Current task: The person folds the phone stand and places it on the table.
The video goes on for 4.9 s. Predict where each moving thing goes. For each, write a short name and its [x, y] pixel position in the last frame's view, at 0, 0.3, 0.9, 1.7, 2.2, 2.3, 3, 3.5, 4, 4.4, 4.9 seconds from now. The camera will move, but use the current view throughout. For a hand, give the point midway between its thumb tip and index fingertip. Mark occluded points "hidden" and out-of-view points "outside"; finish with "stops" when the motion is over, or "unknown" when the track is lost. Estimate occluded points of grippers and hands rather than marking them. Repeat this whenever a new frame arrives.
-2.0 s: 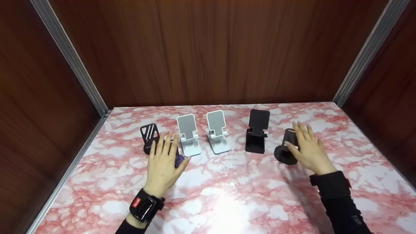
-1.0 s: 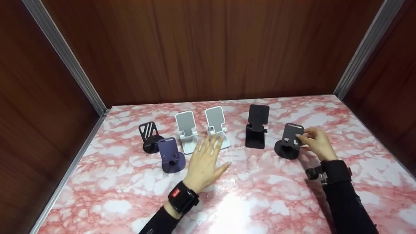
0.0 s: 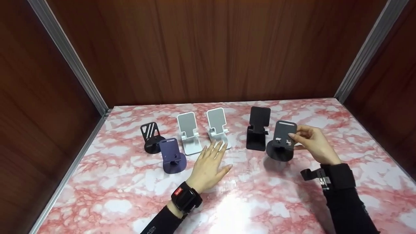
dark gray round-base phone stand: [282, 141] [271, 142] [248, 150] [240, 153] [240, 154] [240, 154] [241, 157] [241, 160] [242, 159] [240, 156] [240, 153]
right hand: [292, 133] [282, 135] [260, 143] [254, 150] [257, 152] [257, 153] [256, 157] [254, 161] [255, 160] [251, 147] [250, 147]

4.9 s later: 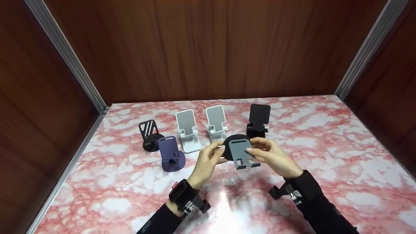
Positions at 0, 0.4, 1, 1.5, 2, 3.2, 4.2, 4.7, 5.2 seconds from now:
dark gray round-base phone stand: [240, 151] [238, 153] [237, 156] [237, 157] [236, 159] [241, 155] [252, 149] [274, 140] [289, 138]
left hand: [232, 145] [236, 150] [236, 153] [236, 154] [235, 155] [230, 142] [224, 142] [223, 143] unknown
right hand: [249, 145] [247, 147] [247, 151] [246, 153] [246, 155] [249, 150] [260, 141] [282, 136] [298, 133]

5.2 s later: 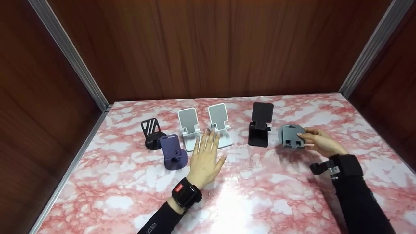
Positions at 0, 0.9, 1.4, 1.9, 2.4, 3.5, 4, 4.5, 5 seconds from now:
right hand: [301, 132] [308, 128] [306, 129] [306, 129] [305, 127] [288, 112] [276, 113] [270, 117] [271, 116]

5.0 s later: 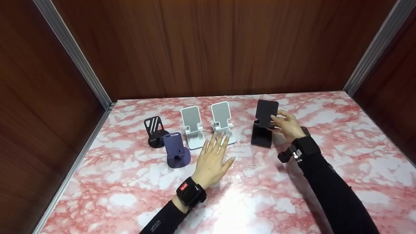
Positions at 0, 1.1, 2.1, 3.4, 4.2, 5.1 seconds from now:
black rectangular-base phone stand: [265, 124] [247, 133] [239, 140] [243, 145] stops
left hand: [235, 144] [227, 137] [233, 149] [237, 152] stops
right hand: [274, 114] [259, 123] [248, 129] stops

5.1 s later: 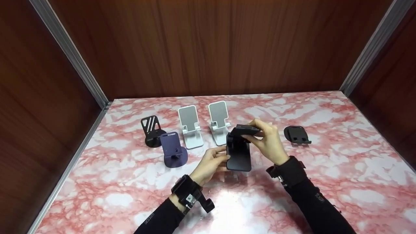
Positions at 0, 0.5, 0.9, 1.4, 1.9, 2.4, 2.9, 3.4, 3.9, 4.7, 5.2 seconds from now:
black rectangular-base phone stand: [240, 146] [236, 146] [236, 145] [232, 141] [229, 136] [230, 138] stops
left hand: [235, 150] [231, 145] [232, 141] [227, 138] [223, 136] [225, 138] [225, 139] stops
right hand: [247, 131] [243, 138] [241, 138] [239, 140] [247, 130] [244, 140] stops

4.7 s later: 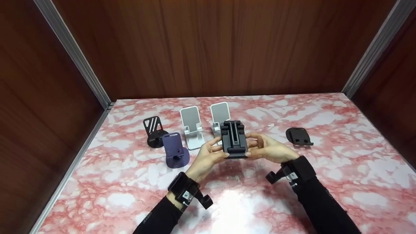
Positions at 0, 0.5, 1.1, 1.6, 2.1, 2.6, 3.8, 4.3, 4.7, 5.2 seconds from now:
black rectangular-base phone stand: [234, 140] [233, 139] [250, 127] [268, 133] [273, 135] [273, 135] [266, 136] stops
left hand: [228, 142] [228, 142] [228, 139] [226, 138] [226, 141] [226, 142] [225, 142] [224, 141] [225, 130] [222, 115]
right hand: [247, 145] [246, 144] [264, 131] [282, 135] [285, 136] [285, 136] [281, 129] [270, 126] [264, 128] unknown

